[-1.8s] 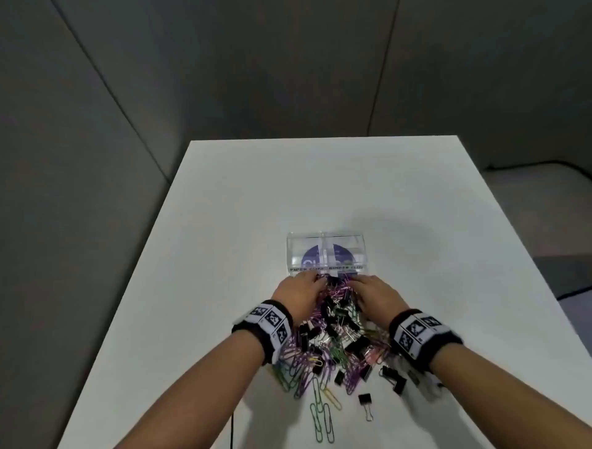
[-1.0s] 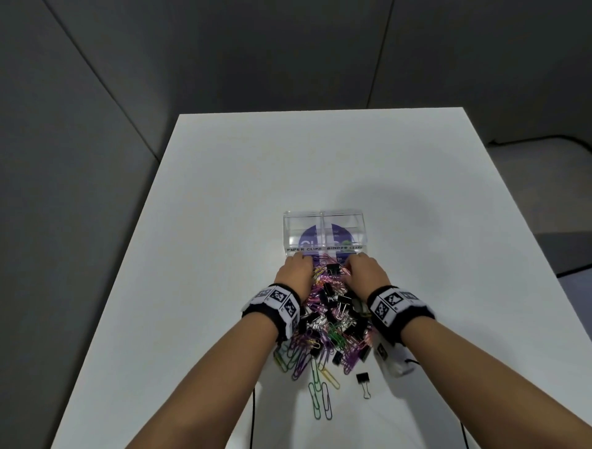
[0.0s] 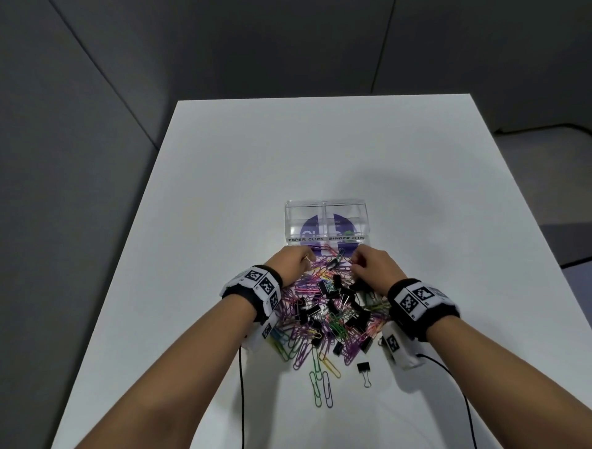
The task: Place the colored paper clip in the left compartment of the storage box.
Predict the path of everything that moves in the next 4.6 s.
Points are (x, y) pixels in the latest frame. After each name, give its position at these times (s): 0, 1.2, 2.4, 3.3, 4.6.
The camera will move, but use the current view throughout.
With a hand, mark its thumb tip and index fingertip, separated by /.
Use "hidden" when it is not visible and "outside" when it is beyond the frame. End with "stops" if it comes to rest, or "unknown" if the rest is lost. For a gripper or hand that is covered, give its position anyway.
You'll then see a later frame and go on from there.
bunch of pink, purple and green paper clips: hidden hidden (294, 214) (312, 227) (302, 226)
left hand: (305, 256)/(312, 256) (310, 266)/(297, 263) (287, 208)/(278, 215) (307, 226)/(309, 219) (319, 272)/(319, 262)
right hand: (356, 265)/(354, 264) (358, 276)/(362, 278) (316, 206)/(312, 199) (349, 262)/(343, 256) (367, 265)/(363, 265)

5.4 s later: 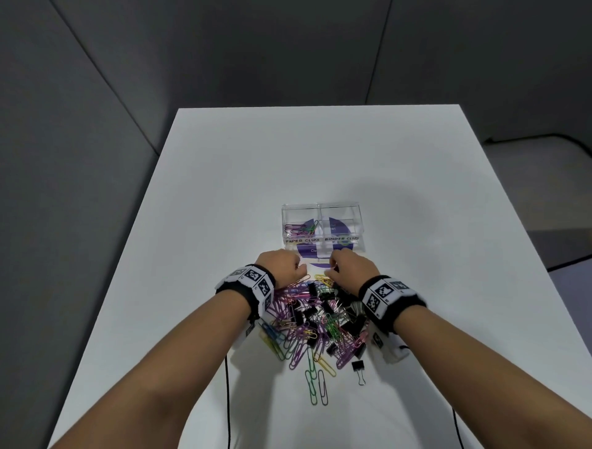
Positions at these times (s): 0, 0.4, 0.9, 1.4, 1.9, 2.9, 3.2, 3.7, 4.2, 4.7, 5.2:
left hand: (305, 260)/(288, 271) (302, 272)/(288, 266) (307, 268)/(299, 263) (286, 258)/(289, 256) (286, 265)/(281, 272) (287, 215)/(306, 207) (316, 225)/(321, 218) (296, 268)/(294, 259) (296, 280)/(300, 276) (270, 277)/(282, 267) (267, 281)/(258, 286)
right hand: (327, 267)/(334, 265) (336, 277)/(344, 270) (339, 259)/(343, 263) (334, 255)/(336, 263) (328, 278)/(334, 279) (323, 224)/(317, 223) (354, 251)/(352, 255) (376, 278)/(379, 277) (358, 282)/(356, 285) (409, 285)/(398, 285) (385, 297)/(386, 287)

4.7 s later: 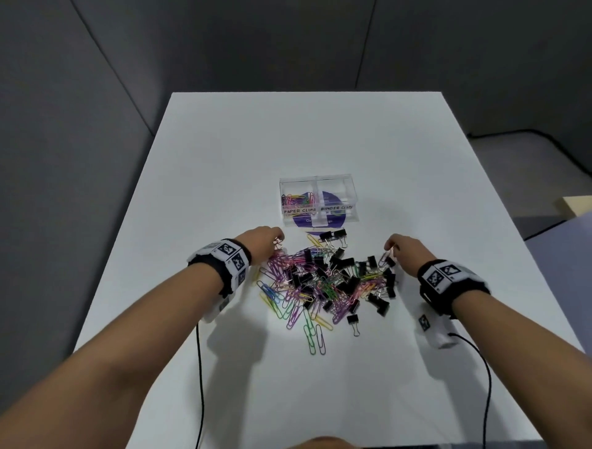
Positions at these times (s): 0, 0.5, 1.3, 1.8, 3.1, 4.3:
left hand: (269, 242)/(280, 235) (266, 245)/(256, 252) (286, 256)/(281, 245) (290, 251)/(285, 246) (294, 232)/(274, 250) (259, 242)/(258, 251)
right hand: (398, 248)/(388, 249) (376, 260)/(377, 252) (351, 250)/(362, 254) (355, 250)/(356, 252) (329, 234)/(328, 228) (320, 234)/(318, 230)

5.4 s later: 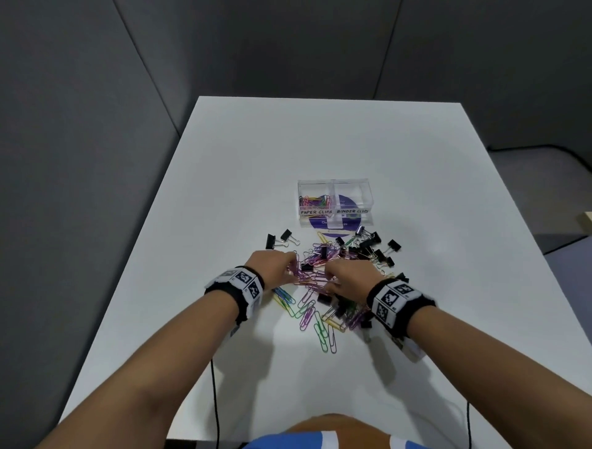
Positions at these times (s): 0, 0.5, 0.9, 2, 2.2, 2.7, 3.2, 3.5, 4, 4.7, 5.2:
bunch of pink and purple paper clips: hidden hidden (297, 238) (326, 196) (328, 202) (315, 199) hidden hidden hidden hidden hidden
left hand: (300, 275)/(293, 264) (302, 273)/(297, 269) (296, 238)/(292, 235) (321, 192)/(323, 189) (329, 193)/(333, 190) (315, 260)/(328, 237) (320, 247)/(319, 242) (319, 246)/(319, 242) (321, 237)/(315, 236) (323, 236)/(310, 238) (316, 234)/(322, 225)
right hand: (323, 282)/(328, 274) (327, 277)/(329, 274) (342, 226)/(340, 230) (357, 231)/(353, 232) (352, 239)/(347, 234) (355, 241)/(353, 243) (355, 244)/(352, 243) (358, 234)/(358, 239) (351, 246)/(354, 247) (346, 250)/(351, 244) (353, 250)/(356, 249)

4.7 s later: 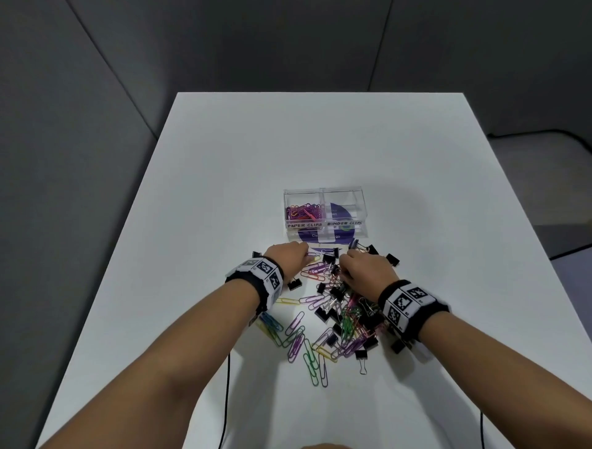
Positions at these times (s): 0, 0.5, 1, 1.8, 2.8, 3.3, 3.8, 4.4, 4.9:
bunch of purple and blue paper clips: hidden hidden hidden hidden (315, 202) (305, 210) hidden hidden hidden
left hand: (313, 252)/(300, 254) (305, 251)/(312, 239) (281, 261)/(272, 258) (290, 257)/(281, 263) (312, 198)/(310, 196) (307, 278)/(313, 254) (294, 279)/(297, 264) (300, 271)/(298, 266) (270, 270)/(284, 260)
right hand: (338, 268)/(343, 261) (346, 268)/(349, 266) (323, 250)/(316, 249) (325, 251)/(326, 254) (326, 250)/(323, 250) (320, 266)/(323, 258) (334, 266)/(327, 261) (335, 266)/(329, 266) (325, 270)/(327, 267)

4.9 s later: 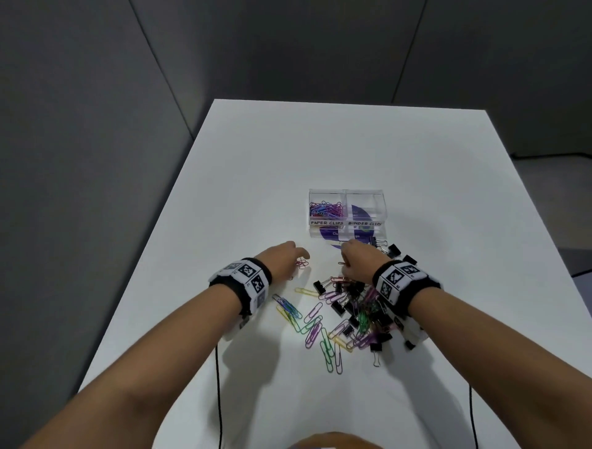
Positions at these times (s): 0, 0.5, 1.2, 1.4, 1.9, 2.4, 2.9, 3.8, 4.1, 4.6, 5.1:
yellow paper clip: (264, 298) (264, 298) (264, 298) (264, 298) (264, 298) (264, 298) (253, 305) (232, 318) (248, 318) (273, 300) (301, 291)
left hand: (292, 261)/(306, 253) (259, 275)/(261, 264) (281, 274)/(279, 268) (282, 273)/(282, 268) (279, 266)/(279, 265) (264, 266)/(257, 276) (276, 294)/(272, 286) (231, 312)/(241, 295) (238, 315)/(238, 309) (264, 294)/(261, 296) (294, 295)/(287, 293)
right hand: (344, 265)/(346, 262) (342, 267)/(347, 267) (339, 271)/(339, 270) (338, 272)/(335, 268) (339, 273)/(343, 271) (314, 269)/(306, 261) (293, 283)/(299, 275) (304, 290)/(310, 282) (305, 292)/(310, 292) (314, 296)/(312, 295) (322, 302)/(324, 297)

